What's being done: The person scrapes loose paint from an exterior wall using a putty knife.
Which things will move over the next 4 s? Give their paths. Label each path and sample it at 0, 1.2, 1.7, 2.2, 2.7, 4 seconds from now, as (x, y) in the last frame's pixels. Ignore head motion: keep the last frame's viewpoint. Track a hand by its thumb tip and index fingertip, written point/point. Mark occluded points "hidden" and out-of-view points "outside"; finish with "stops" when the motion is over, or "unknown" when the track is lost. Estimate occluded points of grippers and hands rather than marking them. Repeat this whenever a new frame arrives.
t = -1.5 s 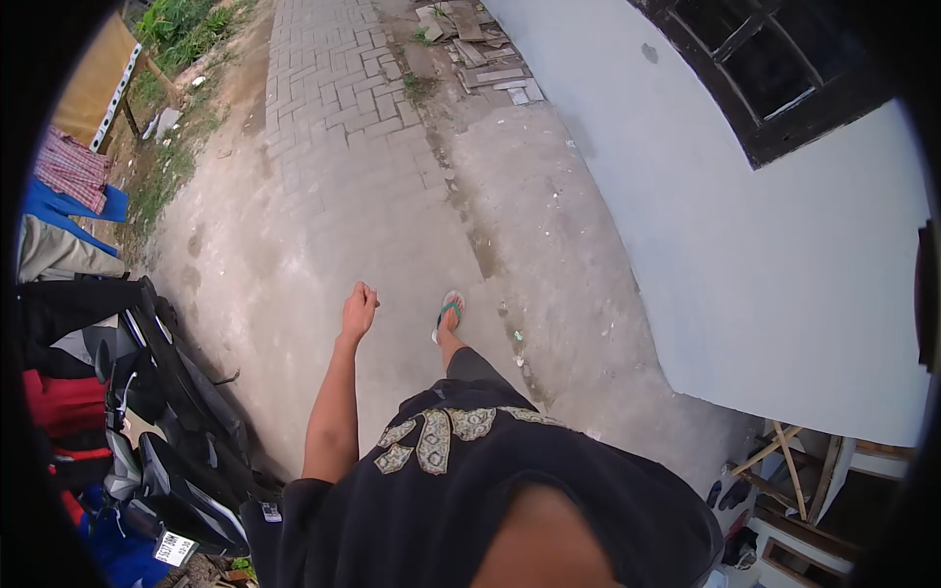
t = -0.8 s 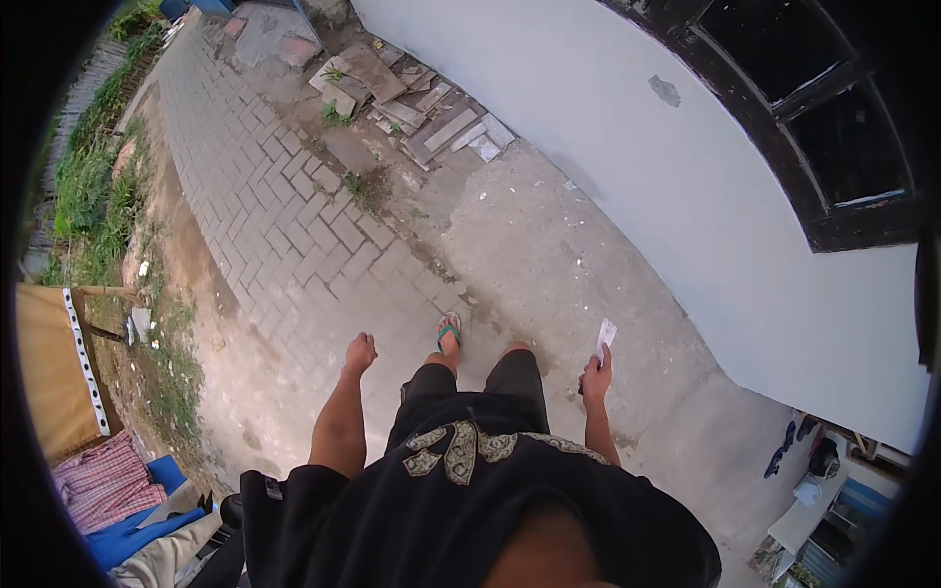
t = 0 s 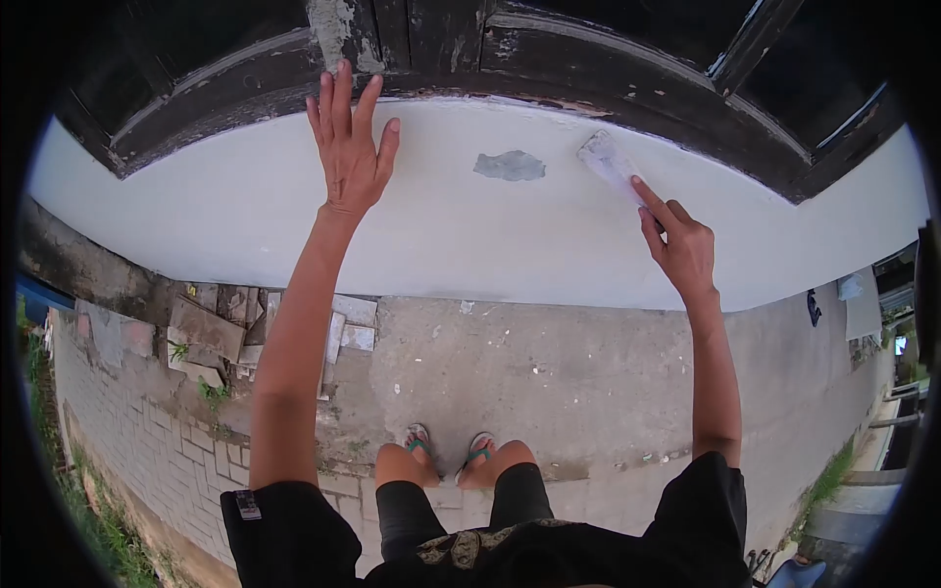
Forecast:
putty knife with black handle: (629, 187) (562, 197) (563, 176) (566, 176) (556, 193) (517, 184)
left hand: (396, 120)/(380, 77) (386, 122)/(355, 95) (388, 123)/(362, 97) (387, 119)/(362, 92) (382, 123)/(360, 97) (374, 129)/(342, 106)
right hand: (644, 210)/(635, 177) (554, 215)/(565, 188) (551, 203)/(563, 175) (552, 198)/(566, 169) (544, 205)/(558, 176) (504, 198)/(517, 168)

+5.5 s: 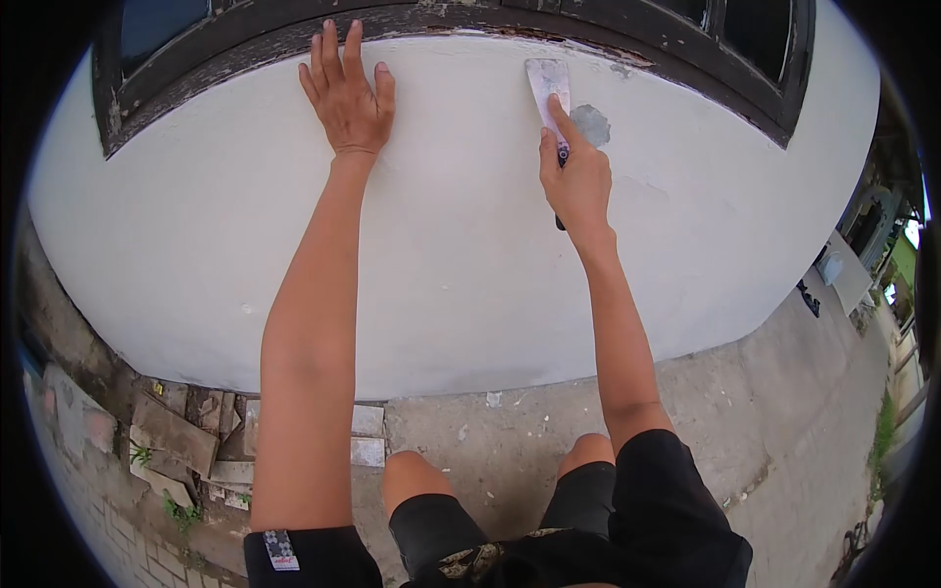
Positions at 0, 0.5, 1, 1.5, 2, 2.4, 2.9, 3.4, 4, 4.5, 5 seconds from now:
putty knife with black handle: (557, 126) (550, 142) (554, 116) (567, 113) (573, 112) (585, 139) (588, 133) (604, 118) (610, 132) (608, 112) (643, 163)
right hand: (545, 127)/(548, 97) (542, 146)/(545, 115) (543, 132)/(548, 104) (559, 127)/(561, 98) (565, 125)/(567, 97) (574, 140)/(577, 113) (578, 143)/(578, 115) (597, 129)/(599, 104) (600, 142)/(600, 117) (600, 125)/(599, 102) (633, 162)/(637, 138)

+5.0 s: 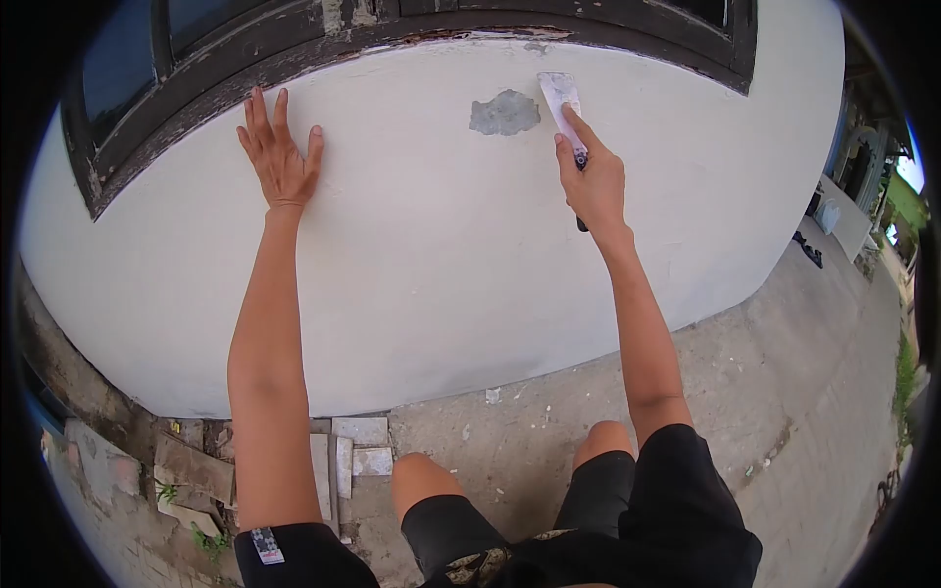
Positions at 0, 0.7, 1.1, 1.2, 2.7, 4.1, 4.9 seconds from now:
putty knife with black handle: (570, 134) (563, 106) (571, 116) (568, 99) (561, 114) (535, 97) (530, 106)
left hand: (319, 126)/(286, 88) (402, 80)/(369, 39) stops
right hand: (557, 135)/(560, 110) (556, 113)/(556, 88) (563, 118)/(562, 95) (561, 104)/(560, 82) (551, 114)/(550, 91) (529, 102)/(528, 74) (523, 113)/(520, 88)

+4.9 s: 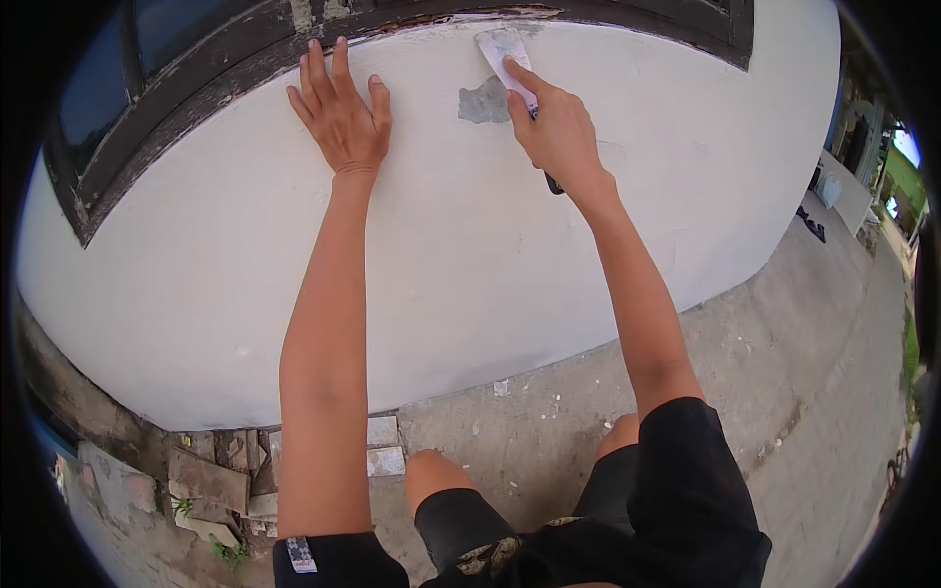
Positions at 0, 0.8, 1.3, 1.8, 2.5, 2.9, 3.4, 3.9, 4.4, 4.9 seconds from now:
putty knife with black handle: (522, 91) (522, 98) (506, 94) (489, 84) (476, 107) (469, 88) (464, 113) (445, 85) (441, 95) (441, 106)
right hand: (516, 99)/(510, 72) (509, 100)/(505, 73) (500, 100)/(496, 71) (481, 90)/(479, 60) (464, 111)/(461, 77) (460, 96)/(457, 66) (451, 114)/(448, 83) (434, 92)/(432, 65) (431, 104)/(429, 73) (429, 112)/(427, 82)

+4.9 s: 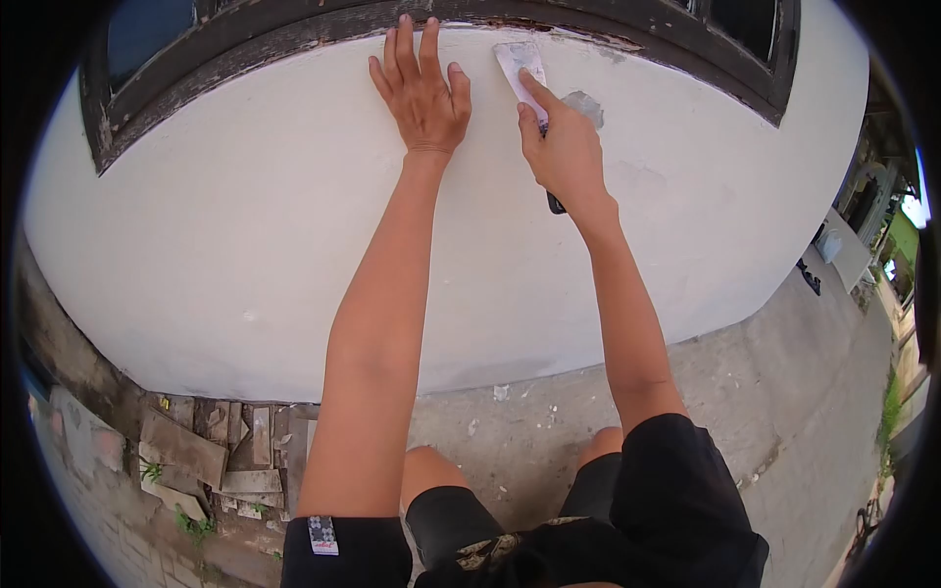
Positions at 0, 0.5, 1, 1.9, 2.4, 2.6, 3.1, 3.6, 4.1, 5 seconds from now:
putty knife with black handle: (535, 109) (530, 98) (570, 94) (612, 61) (602, 61) (548, 57) (545, 121) (543, 113) (536, 89) (546, 117)
right hand: (525, 111)/(525, 82) (522, 103)/(524, 75) (568, 104)/(552, 75) (619, 76)/(600, 63) (607, 73)/(587, 64) (560, 77)/(535, 55) (533, 127)/(532, 97) (531, 114)/(529, 85) (524, 97)/(520, 69) (533, 115)/(532, 86)

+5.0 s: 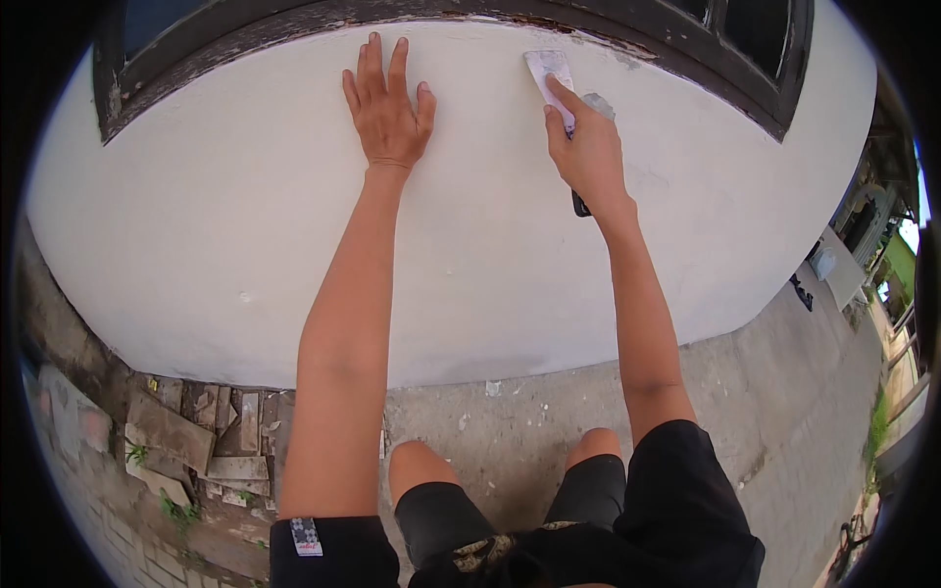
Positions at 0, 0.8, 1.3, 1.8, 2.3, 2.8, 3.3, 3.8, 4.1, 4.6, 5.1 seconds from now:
putty knife with black handle: (563, 115) (512, 89) (507, 119) (488, 80) (483, 115) (465, 91) (541, 183) (560, 179) stops
left hand: (425, 84)/(405, 40) (424, 85)/(402, 42) (421, 85)/(399, 42) (413, 87)/(386, 45) (409, 88)/(387, 44) (409, 89)/(384, 47) (435, 80)/(407, 32) (479, 59)/(461, 9) (456, 34)/(452, 24) (405, 44)/(363, 18) (475, 121)/(486, 69)
right hand: (551, 112)/(551, 84) (500, 85)/(500, 52) (490, 111)/(490, 78) (476, 78)/(472, 45) (467, 111)/(467, 78) (449, 90)/(455, 54) (525, 193)/(561, 128) (538, 194)/(578, 127) stops

